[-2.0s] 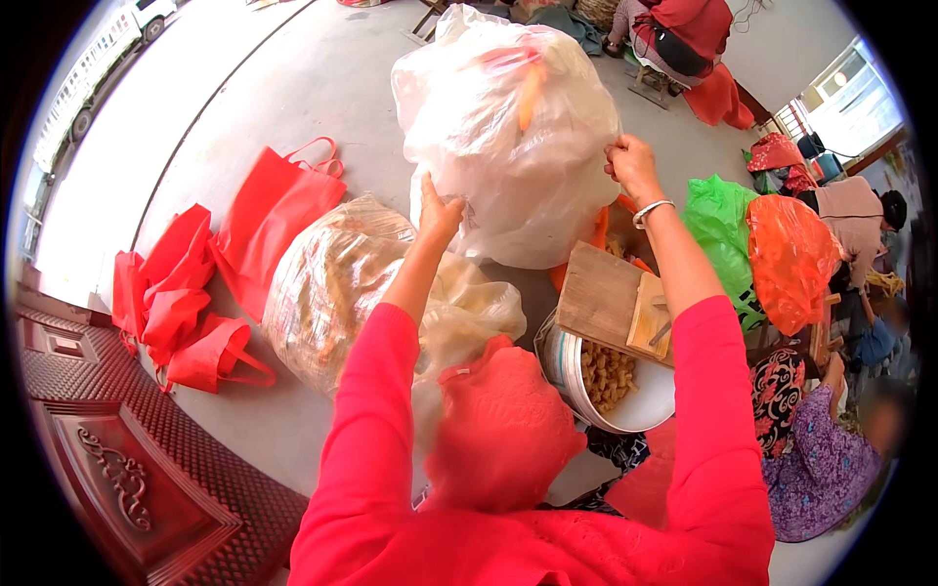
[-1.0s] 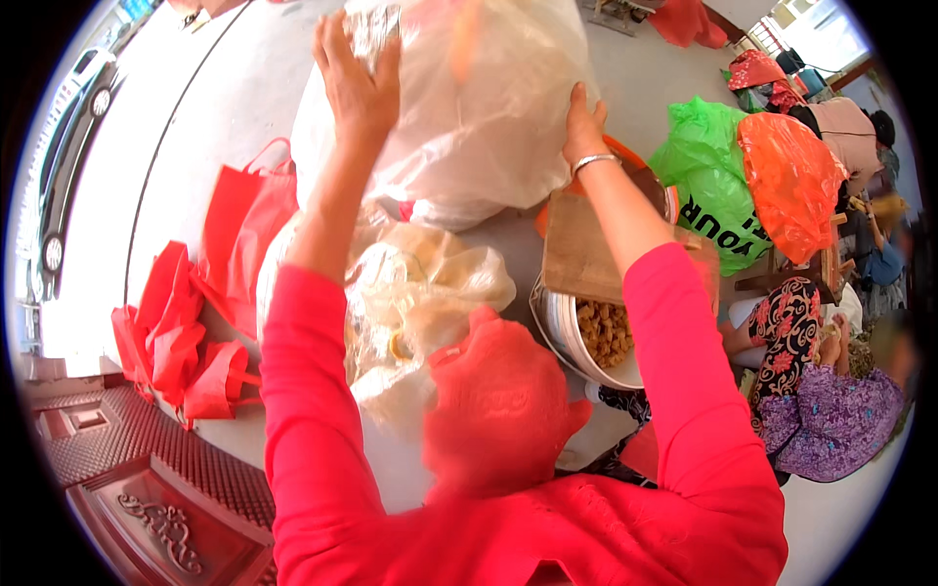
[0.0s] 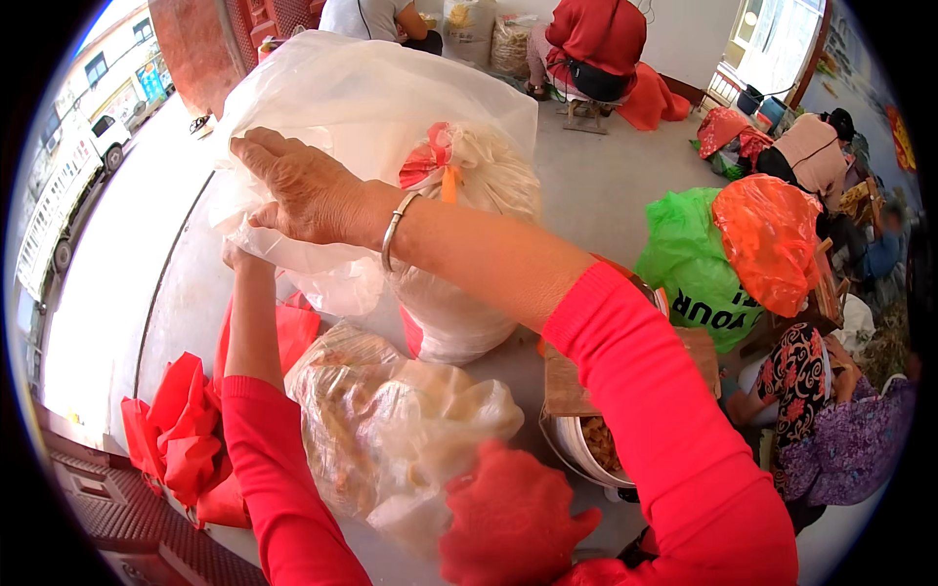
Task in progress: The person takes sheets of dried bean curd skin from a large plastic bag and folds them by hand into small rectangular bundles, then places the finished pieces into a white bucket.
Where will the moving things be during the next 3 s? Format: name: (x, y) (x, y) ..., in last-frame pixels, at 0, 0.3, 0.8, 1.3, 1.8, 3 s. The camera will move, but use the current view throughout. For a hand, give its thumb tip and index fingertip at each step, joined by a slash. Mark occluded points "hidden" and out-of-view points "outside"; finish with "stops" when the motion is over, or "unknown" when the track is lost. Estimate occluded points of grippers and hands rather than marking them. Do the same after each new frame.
large white plastic bag: (359, 132) (227, 248) (265, 374) (263, 402) stops
clear bag of bean curd skin: (396, 425) (396, 425) (396, 425) (365, 433) (350, 423) (387, 452)
left hand: (271, 225)/(254, 215) (103, 262)/(95, 270) (124, 441)/(120, 449) (341, 465)/(320, 446) (271, 388)/(266, 396) (283, 439)/(266, 413)
right hand: (254, 225)/(236, 146) (358, 227)/(327, 172) (369, 381)/(366, 350) (406, 448)/(397, 431) (392, 437)/(385, 420) (415, 440)/(412, 422)

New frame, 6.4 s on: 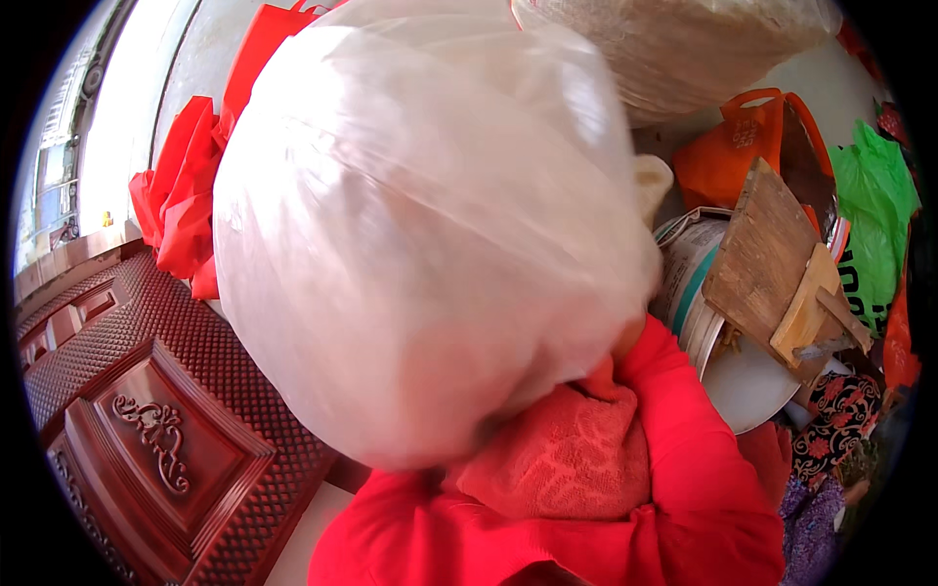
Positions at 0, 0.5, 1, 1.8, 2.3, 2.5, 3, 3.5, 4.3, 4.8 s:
large white plastic bag: (425, 234) (301, 246) (289, 200) (438, 198) (378, 164) (379, 156) (404, 410) (374, 255) (423, 296) (383, 269)
clear bag of bean curd skin: hidden (441, 222) (421, 216) (433, 331) (489, 228) (492, 226) (522, 228) (536, 217) stops
left hand: (326, 292)/(331, 286) (460, 397)/(461, 392) (360, 135)/(364, 107) (625, 243)/(638, 217) (346, 295)/(316, 269) (318, 296)/(324, 296) (391, 472)/(419, 472) (428, 399)/(387, 371) (511, 364)/(528, 339) (482, 400)/(480, 387)

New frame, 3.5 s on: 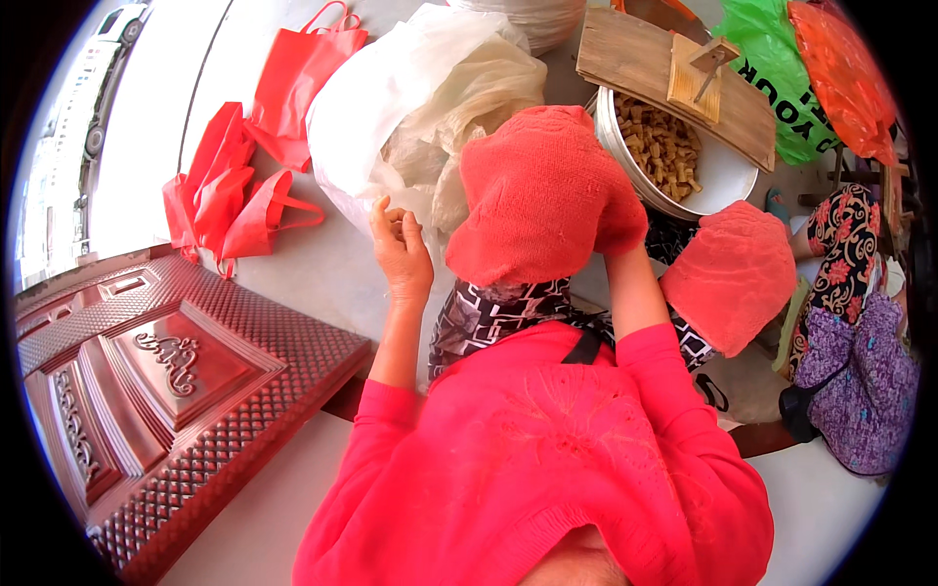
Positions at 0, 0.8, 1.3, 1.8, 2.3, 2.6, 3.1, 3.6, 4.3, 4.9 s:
large white plastic bag: (374, 110) (402, 100) (379, 114) (361, 94) (390, 72) (378, 81) (384, 74) (382, 82) (385, 94) (384, 97)
clear bag of bean curd skin: (462, 117) (462, 117) (462, 117) (462, 117) (462, 117) (462, 117) (462, 117) (462, 117) (468, 93) (447, 124)
left hand: (414, 217)/(383, 197) (472, 170)/(484, 160) (463, 230)/(462, 227) (419, 33)/(409, 28) (489, 18)/(487, 17) (495, 28)/(485, 28) (477, 20)/(467, 22) (468, 45)/(464, 48) (531, 101)/(525, 83) (383, 145)/(394, 137)
right hand: (580, 156)/(571, 147) (606, 207)/(594, 203) (583, 233)/(576, 224) (587, 251)/(588, 240) (550, 248)/(549, 233) (549, 238)/(548, 222) (557, 241)/(558, 225) (551, 231)/(553, 214) (570, 223)/(568, 214) (532, 107)/(528, 104)

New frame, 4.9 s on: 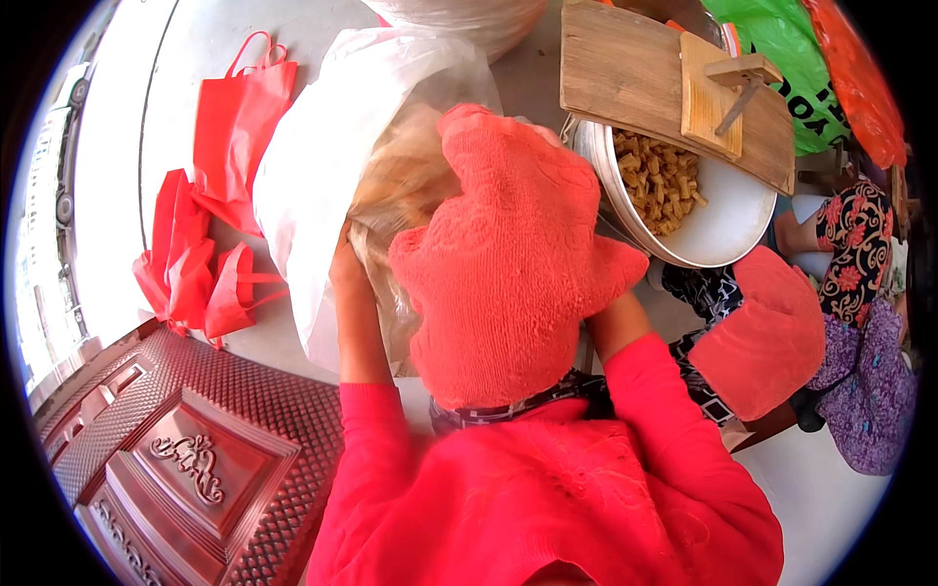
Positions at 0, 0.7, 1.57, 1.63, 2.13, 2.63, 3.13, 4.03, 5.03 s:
large white plastic bag: (322, 161) (337, 136) (299, 262) (299, 262) (302, 210) (359, 255) (346, 208) (353, 202) (317, 213)
clear bag of bean curd skin: (403, 183) (367, 223) (396, 199) (385, 224) (464, 210) (464, 210) (464, 210) (464, 210) (466, 140)
white bucket: (674, 193) (674, 193) (674, 193) (674, 193) (674, 193) (674, 193) (674, 193) (696, 203) (759, 292)
left hand: (337, 217)/(347, 201) (271, 218)/(282, 202) (509, 151)/(483, 119) (486, 171)/(458, 138) (326, 264)/(293, 276) (467, 300)/(477, 281) (439, 339)/(443, 331) (447, 282)/(452, 283) outside
right hand: (504, 147)/(497, 139) (472, 122)/(470, 119) (641, 208)/(603, 187) (655, 221)/(622, 196) (692, 248)/(672, 221) (678, 241)/(658, 222) (702, 265)/(688, 243) (648, 235)/(650, 235) (532, 148)/(512, 138)

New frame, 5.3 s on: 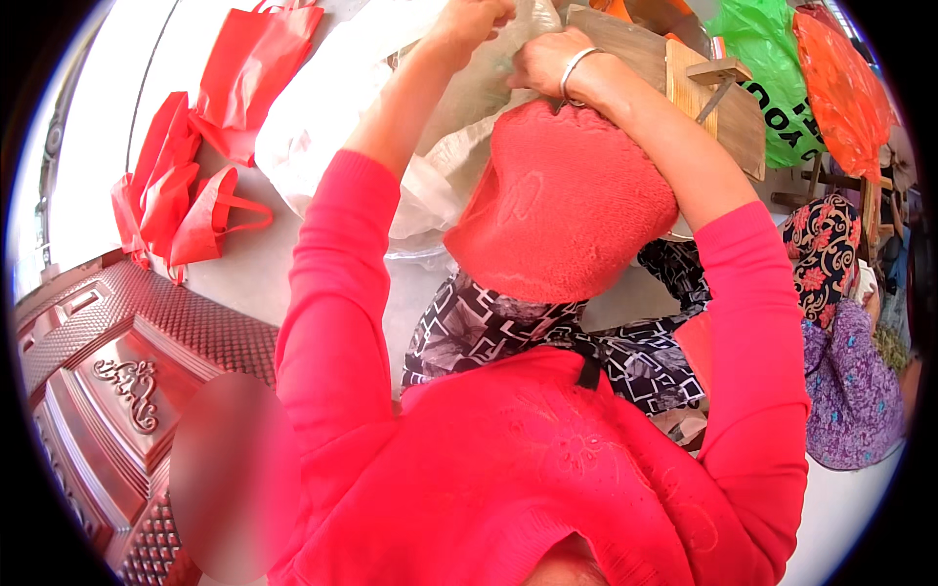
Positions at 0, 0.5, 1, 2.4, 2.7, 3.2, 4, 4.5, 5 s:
clear bag of bean curd skin: (476, 95) (447, 89) (431, 122) (435, 128) (432, 125) (448, 98) stops
strip of bean curd skin: hidden hidden hidden hidden (486, 92) (506, 95) (647, 318) (580, 273) (495, 295)
left hand: (503, 6)/(515, 9) (506, 92)/(482, 77) (378, 58)/(396, 49) (420, 58)/(414, 52) (470, 111)/(473, 103) (485, 118)/(485, 117) (755, 434)/(770, 425) (508, 131)/(499, 126) (442, 149)/(415, 131)
right hand: (514, 80)/(531, 74) (515, 72)/(526, 52) (446, 81)/(450, 69) (486, 118)/(477, 113) (542, 136)/(535, 128) (593, 86)/(581, 63) (806, 466)/(815, 359) (675, 283)/(681, 303) (634, 297)/(635, 311)

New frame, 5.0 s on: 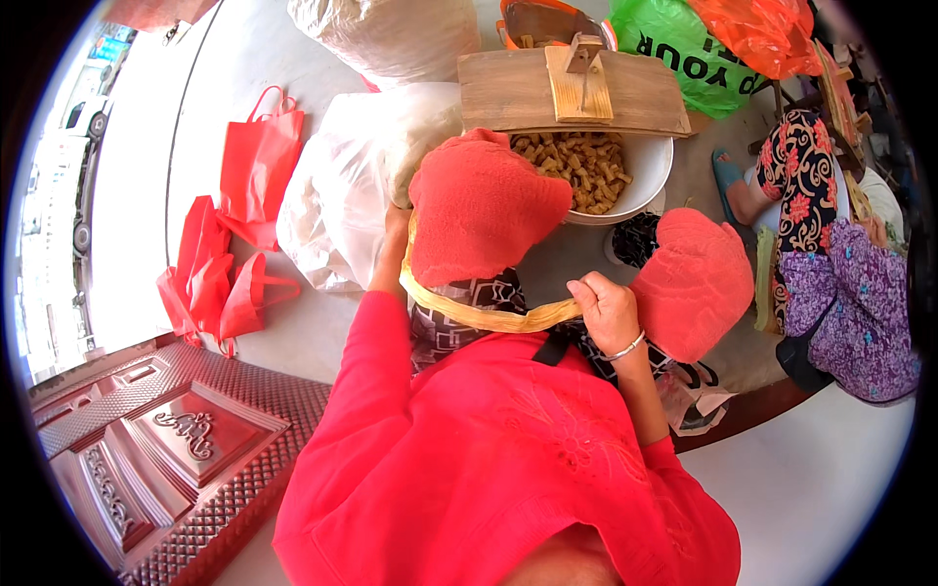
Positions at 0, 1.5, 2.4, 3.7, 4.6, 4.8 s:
strip of bean curd skin: (476, 315) (443, 284) (497, 309) outside (634, 228) (627, 234)
white bucket: (594, 173) (592, 207) (587, 233) (562, 223) stops
wooden board with cutter: (575, 91) (575, 91) (583, 142) (600, 160) stops
left hand: (422, 206)/(400, 197) (552, 291)/(546, 275) (522, 146)/(536, 154) unknown
right hand: (572, 283)/(584, 297) (566, 251)/(576, 254) (549, 294)/(559, 301) outside (636, 222)/(641, 201) (630, 226)/(630, 206)

